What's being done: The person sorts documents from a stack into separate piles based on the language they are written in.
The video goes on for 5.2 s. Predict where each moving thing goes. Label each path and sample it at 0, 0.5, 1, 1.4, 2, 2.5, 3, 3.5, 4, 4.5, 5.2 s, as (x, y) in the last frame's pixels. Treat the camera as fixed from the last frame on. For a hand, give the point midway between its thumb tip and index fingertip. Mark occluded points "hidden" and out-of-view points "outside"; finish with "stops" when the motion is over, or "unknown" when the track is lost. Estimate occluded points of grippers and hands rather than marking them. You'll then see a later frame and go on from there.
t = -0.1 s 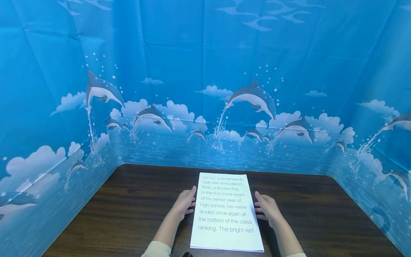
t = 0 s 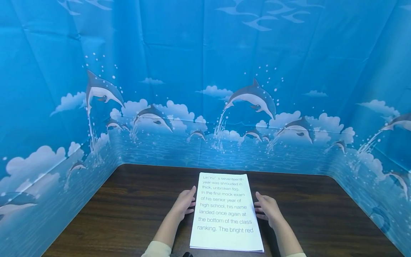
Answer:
white sheet with English text: (225, 206) (225, 206) (227, 207) (227, 207) (227, 206) (227, 204) (225, 203) (221, 201) (215, 202) (210, 202) (201, 201)
left hand: (188, 190) (189, 192) (194, 196) (195, 203) (194, 201) (194, 201) (192, 200) (188, 200) (182, 201) (176, 202) (167, 201)
right hand: (254, 195) (252, 200) (248, 204) (248, 206) (249, 207) (250, 206) (248, 205) (244, 204) (239, 204) (234, 204) (225, 204)

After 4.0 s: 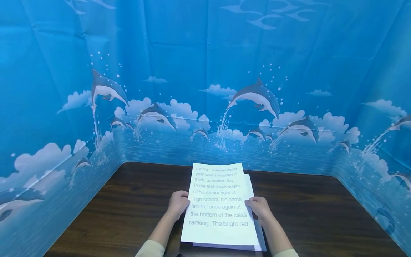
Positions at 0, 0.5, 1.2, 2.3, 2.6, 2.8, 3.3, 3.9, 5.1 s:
white sheet with English text: (218, 201) (213, 200) (204, 199) (190, 199) (186, 199) (184, 200) (178, 201) (171, 202) (164, 205)
left hand: (185, 199) (179, 200) (170, 199) (156, 200) (151, 200) (149, 200) (143, 201) (135, 202) (128, 205)
right hand: (241, 203) (236, 203) (227, 203) (214, 203) (210, 202) (208, 203) (203, 206) (196, 206) (188, 209)

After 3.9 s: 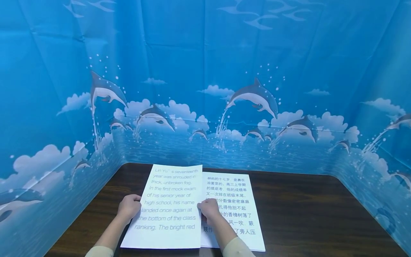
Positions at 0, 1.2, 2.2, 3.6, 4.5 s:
white sheet with English text: (170, 203) (162, 205) stops
left hand: (134, 203) (127, 205) stops
right hand: (195, 206) (187, 209) (185, 211) (188, 210) (192, 207)

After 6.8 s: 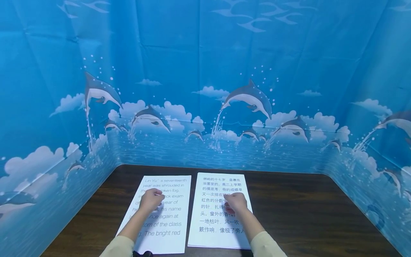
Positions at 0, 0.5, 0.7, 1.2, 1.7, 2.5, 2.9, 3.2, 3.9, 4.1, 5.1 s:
left hand: (157, 195) (164, 195) (166, 196) (173, 195) (178, 196) (185, 198) (187, 199) stops
right hand: (222, 198) (227, 198) (228, 199) (233, 198) (238, 198) (246, 200) stops

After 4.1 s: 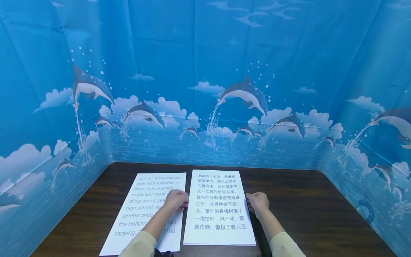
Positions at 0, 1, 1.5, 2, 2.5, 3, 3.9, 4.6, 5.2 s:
white sheet with Chinese text: (218, 203) (218, 204) (218, 206) (218, 206) (219, 205) (219, 204) (225, 203) (233, 202) (240, 203)
left hand: (183, 198) (184, 197) (187, 201) (186, 203) (186, 202) (187, 201) (191, 199) (199, 199) (205, 200)
right hand: (244, 197) (241, 197) (239, 199) (240, 200) (241, 200) (243, 200) (248, 199) (256, 200) (263, 201)

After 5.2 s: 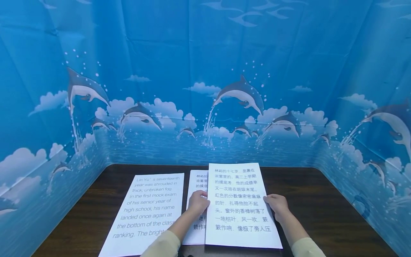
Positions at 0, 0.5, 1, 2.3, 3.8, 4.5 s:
white sheet with Chinese text: (238, 202) (244, 203) (250, 205) (267, 209) (278, 212) (279, 214)
left hand: (204, 199) (210, 200) (216, 201) (232, 206) (244, 210) (246, 211)
right hand: (261, 199) (268, 201) (274, 203) (293, 208) (304, 212) (305, 213)

